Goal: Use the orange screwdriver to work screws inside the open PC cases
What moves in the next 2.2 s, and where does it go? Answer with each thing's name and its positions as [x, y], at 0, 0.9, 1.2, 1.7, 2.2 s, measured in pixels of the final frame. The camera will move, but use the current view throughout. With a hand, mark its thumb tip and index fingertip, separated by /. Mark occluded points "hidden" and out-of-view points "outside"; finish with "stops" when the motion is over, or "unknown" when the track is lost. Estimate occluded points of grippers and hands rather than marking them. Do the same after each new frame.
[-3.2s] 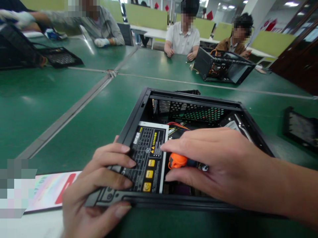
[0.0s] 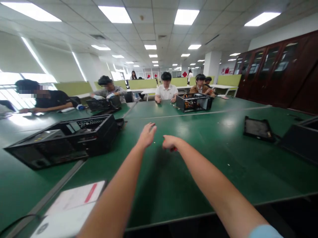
orange and black screwdriver: [173, 149] [179, 155] [175, 152] [217, 214] outside
black PC case with teal fan: [303, 140] [303, 140] [303, 140] [303, 140] [215, 151]
left hand: [155, 131]/[153, 127] [179, 154]/[179, 150] [175, 149]/[174, 148] [217, 147]/[217, 138] [203, 139]/[203, 137]
right hand: [158, 141]/[160, 140] [178, 152]/[178, 161] [178, 156]/[177, 158] [220, 226]/[204, 213] [294, 173]/[292, 161]

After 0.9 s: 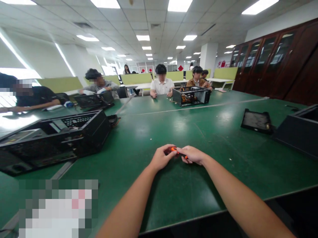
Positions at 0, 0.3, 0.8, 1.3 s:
orange and black screwdriver: [177, 152] [172, 149] [226, 224] outside
black PC case with teal fan: [300, 132] [300, 132] [300, 132] [213, 146]
left hand: [177, 151]/[176, 147] [172, 146]/[171, 145] [220, 142]/[220, 132] [204, 134]/[203, 132]
right hand: [176, 148]/[176, 158] [176, 153]/[174, 155] outside/[209, 222] [308, 169]/[304, 155]

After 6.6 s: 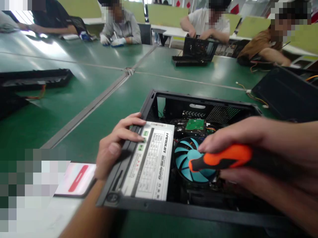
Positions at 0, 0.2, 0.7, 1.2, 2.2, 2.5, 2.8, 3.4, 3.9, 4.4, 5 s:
orange and black screwdriver: [223, 159] [186, 167] [182, 168] [192, 116] outside [282, 210] [192, 162] [126, 122] [177, 141] [222, 157] [224, 163]
black PC case with teal fan: [199, 159] [197, 158] [201, 160] [209, 160] [212, 166] [224, 186] [127, 139] outside outside outside hidden
left hand: [119, 145]/[141, 144] [119, 148]/[142, 145] [120, 148]/[142, 145] [120, 147]/[141, 144] [219, 170]/[204, 151] [207, 160]/[204, 150] [188, 126]/[172, 131] [110, 56]/[87, 42] [198, 150]/[197, 130] [201, 157]/[203, 136] [201, 164]/[205, 146]
right hand: [213, 168]/[197, 156] [186, 180]/[177, 181] [182, 182]/[178, 175] [194, 122]/[188, 113] outside [274, 180]/[252, 145] [178, 135]/[189, 118] [91, 79]/[127, 85] unknown

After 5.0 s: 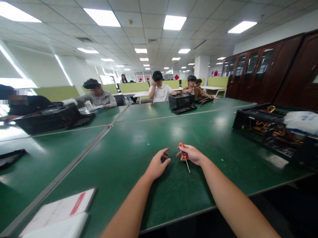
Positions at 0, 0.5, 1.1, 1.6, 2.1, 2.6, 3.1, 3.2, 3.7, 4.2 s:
orange and black screwdriver: [184, 153] [183, 153] [184, 147] [183, 141] [189, 139] [183, 140] stops
left hand: [169, 158]/[169, 148] [169, 160]/[171, 150] [171, 159]/[169, 146] [171, 162]/[173, 153] [172, 165]/[174, 156] [173, 166]/[175, 160] [173, 166]/[176, 161] [173, 166]/[176, 161] [173, 165]/[175, 160] [170, 159]/[172, 153]
right hand: [179, 146]/[177, 147] [177, 148]/[176, 149] [181, 140]/[180, 145] [181, 141]/[181, 138] [186, 139]/[188, 133] [180, 143]/[181, 135] [183, 142]/[184, 133] [181, 143]/[181, 136] [182, 141]/[183, 134] [181, 142]/[180, 137]

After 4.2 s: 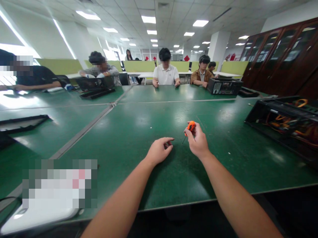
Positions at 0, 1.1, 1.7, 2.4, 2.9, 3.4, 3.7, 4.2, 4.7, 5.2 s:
orange and black screwdriver: [190, 128] [183, 133] [175, 146] [175, 147] [177, 142] [183, 136] [182, 138] [179, 147] stops
left hand: [172, 146]/[175, 141] [176, 149]/[178, 149] [166, 138]/[164, 142] [171, 139]/[169, 142] [167, 136]/[166, 139] [169, 144]/[170, 144] [170, 146]/[171, 146] [168, 146]/[169, 147] [168, 146]/[169, 147] [167, 144]/[168, 145]
right hand: [186, 131]/[186, 124] [179, 137]/[180, 129] [175, 152]/[174, 148] [175, 153]/[174, 147] [177, 147]/[178, 142] [183, 139]/[183, 135] [181, 140]/[181, 137] [182, 150]/[180, 147] [182, 150]/[180, 148] [180, 150]/[177, 147]

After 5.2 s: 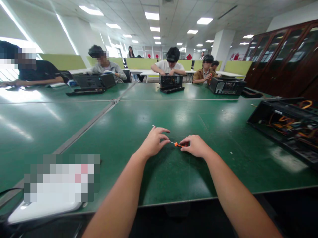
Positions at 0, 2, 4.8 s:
orange and black screwdriver: [179, 145] outside hidden
black PC case with orange cables: [286, 127] [286, 127] [192, 117]
left hand: [169, 142]/[169, 143] [246, 158]/[234, 150] [174, 147]/[179, 136]
right hand: [182, 149]/[179, 145] [306, 220]/[297, 206] unknown

